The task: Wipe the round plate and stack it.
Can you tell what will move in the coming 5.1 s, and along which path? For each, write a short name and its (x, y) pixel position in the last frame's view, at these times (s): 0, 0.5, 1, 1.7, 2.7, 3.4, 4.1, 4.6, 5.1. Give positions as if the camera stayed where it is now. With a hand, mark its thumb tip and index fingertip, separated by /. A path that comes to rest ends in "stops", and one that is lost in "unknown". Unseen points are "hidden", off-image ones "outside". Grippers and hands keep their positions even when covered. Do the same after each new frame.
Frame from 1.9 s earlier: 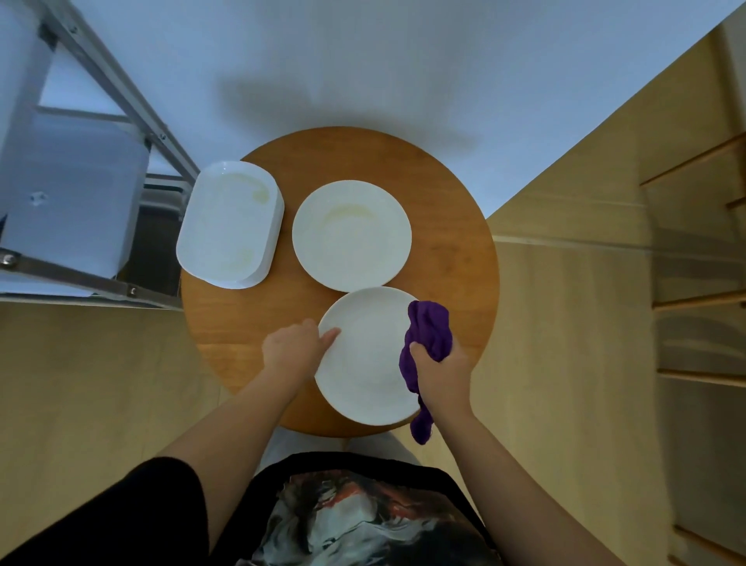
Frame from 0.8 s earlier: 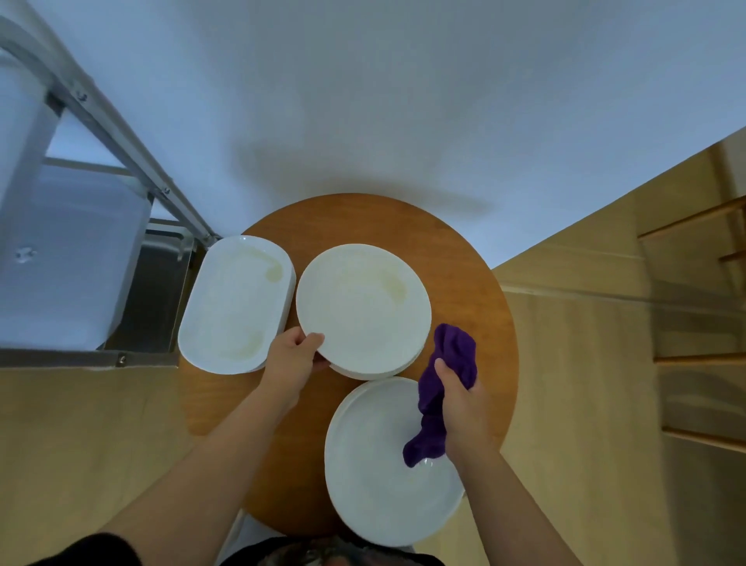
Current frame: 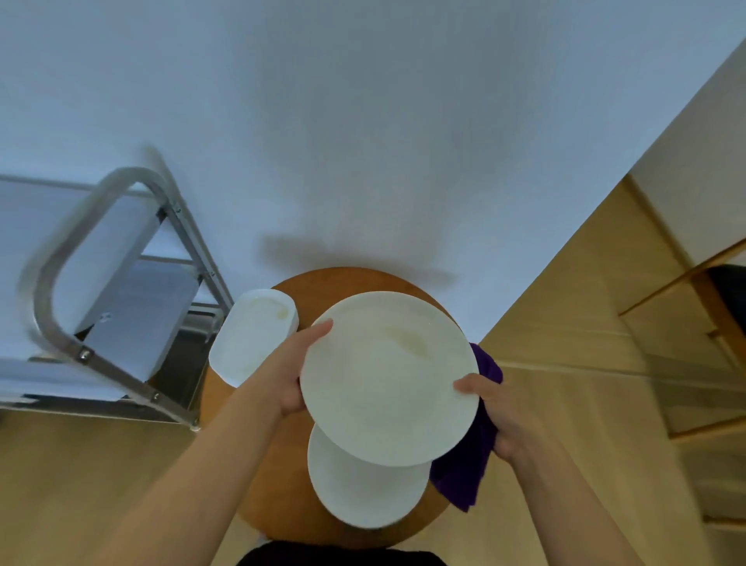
purple cloth: (470, 449) (464, 339) (404, 356) (390, 385) (355, 377) (353, 407) (349, 410) (424, 451) (431, 398)
round white plate: (389, 378) (399, 372) (387, 366) (362, 386) (374, 438) (365, 354) (354, 359) (359, 365) (317, 359)
left hand: (334, 320)/(349, 329) (329, 342)/(366, 335) (300, 336)/(325, 318) (301, 329)/(321, 328) (343, 344)/(360, 356) (310, 317)/(340, 316) (307, 317)/(310, 313) (266, 307)/(270, 315) (242, 298)/(246, 343)
right hand: (447, 383)/(444, 374) (441, 332)/(481, 304) (312, 361)/(313, 309) (400, 418)/(387, 381) (370, 383)/(350, 366) (318, 438)/(354, 356) (365, 467)/(351, 407) (379, 399)/(382, 334) (420, 338)/(431, 333)

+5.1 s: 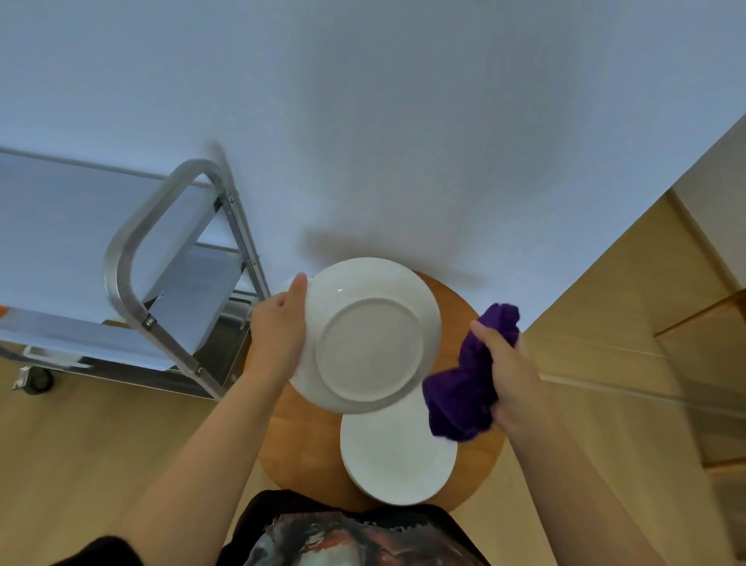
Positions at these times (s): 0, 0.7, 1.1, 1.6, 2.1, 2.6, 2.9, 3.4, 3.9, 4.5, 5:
purple cloth: (469, 379) (434, 364) (476, 332) (497, 341) (439, 340) (479, 263) (403, 258) (387, 339) (453, 385) (464, 461) (473, 477)
round white plate: (365, 335) (362, 358) (388, 330) (411, 327) (409, 274) (396, 293) (378, 289) (389, 308) (376, 322) (415, 365) (391, 432)
left hand: (303, 275)/(305, 315) (341, 275)/(319, 321) (304, 272)/(317, 308) (335, 266)/(347, 307) (346, 242)/(364, 263) (348, 263)/(364, 286) (338, 259)/(356, 279) (329, 268)/(350, 287) (370, 301)/(348, 326) (370, 365)/(352, 345) (341, 434)/(349, 439)
right hand: (462, 322)/(471, 320) (399, 353)/(396, 295) (459, 304)/(473, 283) (497, 296)/(475, 294) (463, 307)/(463, 306) (473, 265)/(474, 243) (391, 282)/(386, 249) (379, 379)/(377, 356) (469, 338)/(450, 348) (458, 409)/(458, 401) (467, 420)/(472, 426)

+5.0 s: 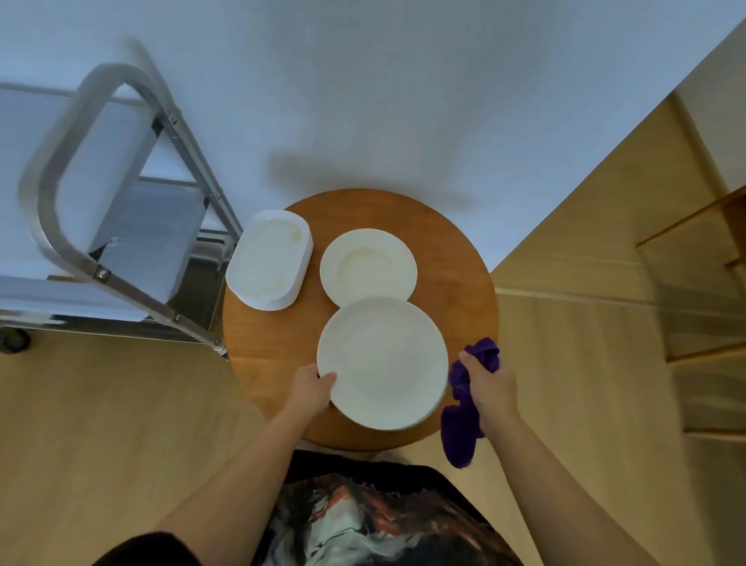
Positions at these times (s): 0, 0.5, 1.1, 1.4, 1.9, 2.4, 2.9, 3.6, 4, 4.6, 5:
purple cloth: (465, 403) (434, 387) (404, 332) (388, 322) (393, 331) (409, 345) (448, 388) (444, 269) (340, 244) (396, 307) (348, 272)
round white plate: (382, 363) (389, 371) (387, 395) stops
round white plate: (368, 267) (368, 267) (368, 267) (360, 245) (356, 235) (367, 230) (366, 306) (394, 326) (377, 289) (345, 295) (380, 352)
left hand: (331, 374)/(340, 377) (339, 363)/(332, 377) (326, 292)/(326, 311) (336, 292)/(327, 311) (328, 281)/(333, 285) (331, 284)/(341, 283) (322, 264)/(331, 265) (324, 279)/(358, 271) (306, 251)/(339, 236) (286, 241)/(329, 234) (336, 238)/(367, 253)
right hand: (459, 350)/(464, 355) (426, 349)/(432, 349) (404, 299)/(407, 300) (390, 294)/(393, 292) (397, 302)/(401, 300) (411, 292)/(417, 292) (429, 325)/(427, 316) (404, 273)/(455, 243) (314, 274)/(307, 247) (402, 332)/(390, 333) (344, 337)/(317, 310)

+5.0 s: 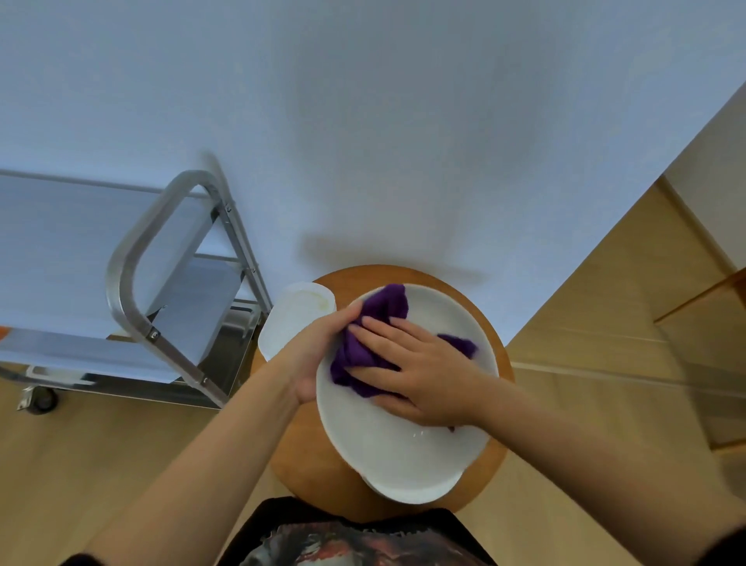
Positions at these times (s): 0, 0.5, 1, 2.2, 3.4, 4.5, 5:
purple cloth: (375, 333) (418, 308) (391, 353) (387, 346) (482, 335) (468, 342) (452, 334)
round white plate: (407, 389) (391, 356) (404, 316) (412, 313) (387, 335) (393, 321) (401, 289)
left hand: (367, 303)/(392, 317) (340, 295)/(366, 300) (348, 286)/(371, 287) (357, 297)/(368, 300) (301, 279)/(322, 300) (325, 242)/(324, 292) (307, 275)/(331, 294)
right hand: (370, 390)/(347, 365) (409, 347)/(398, 306) (360, 410)/(376, 330) (376, 384)/(368, 342) (459, 313)/(457, 296) (458, 336)/(441, 273) (461, 305)/(454, 286)

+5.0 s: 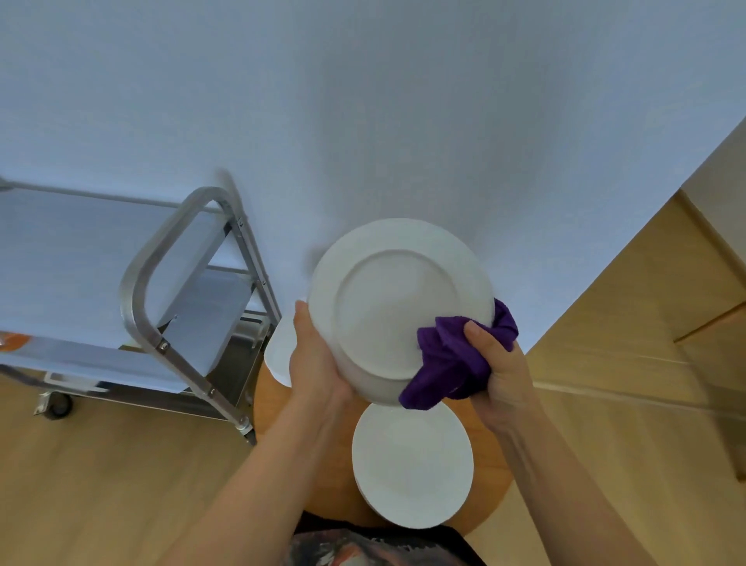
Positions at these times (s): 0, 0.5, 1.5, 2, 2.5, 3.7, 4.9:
purple cloth: (452, 356) (453, 368) (476, 354) (459, 383) (476, 312) (457, 426) (488, 486)
round white plate: (401, 310) (394, 379) (427, 297) (413, 325) (416, 339) (417, 342) (408, 460)
left hand: (310, 294)/(333, 312) (417, 279)/(376, 310) (340, 279)/(364, 294) (364, 293)/(393, 292) (397, 318)/(412, 314) (429, 411)/(448, 379) (353, 438)/(359, 441)
right hand: (460, 328)/(456, 306) (428, 353)/(412, 308) (489, 325)/(487, 307) (479, 346)/(469, 339) (454, 303)/(500, 246) (477, 324)/(453, 333) (476, 432)/(484, 433)

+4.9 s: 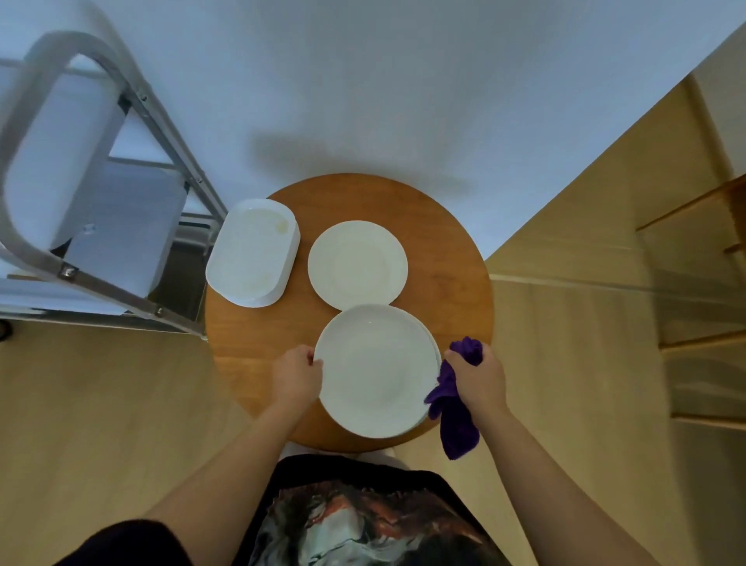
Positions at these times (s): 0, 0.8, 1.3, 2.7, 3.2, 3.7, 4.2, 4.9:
purple cloth: (456, 399) (394, 325) (387, 314) (486, 316) (446, 252) (338, 292) (416, 323) (353, 322)
round white plate: (377, 370) (379, 396) stops
round white plate: (358, 265) (345, 237) (349, 236) (391, 317) (412, 335) (390, 305) (373, 342) (396, 407)
left hand: (317, 360)/(323, 363) (321, 288)/(306, 295) (324, 286)/(318, 280) (318, 255)/(334, 255) (312, 256)/(345, 267) (284, 238)/(323, 258) (285, 249)/(311, 265) (334, 255)/(360, 289)
right hand: (447, 348)/(455, 349) (380, 305)/(413, 290) (385, 308)/(400, 291) (480, 271)/(513, 254) (425, 259)/(474, 217) (316, 298)/(312, 255) (414, 328)/(401, 300) (363, 364)/(322, 329)

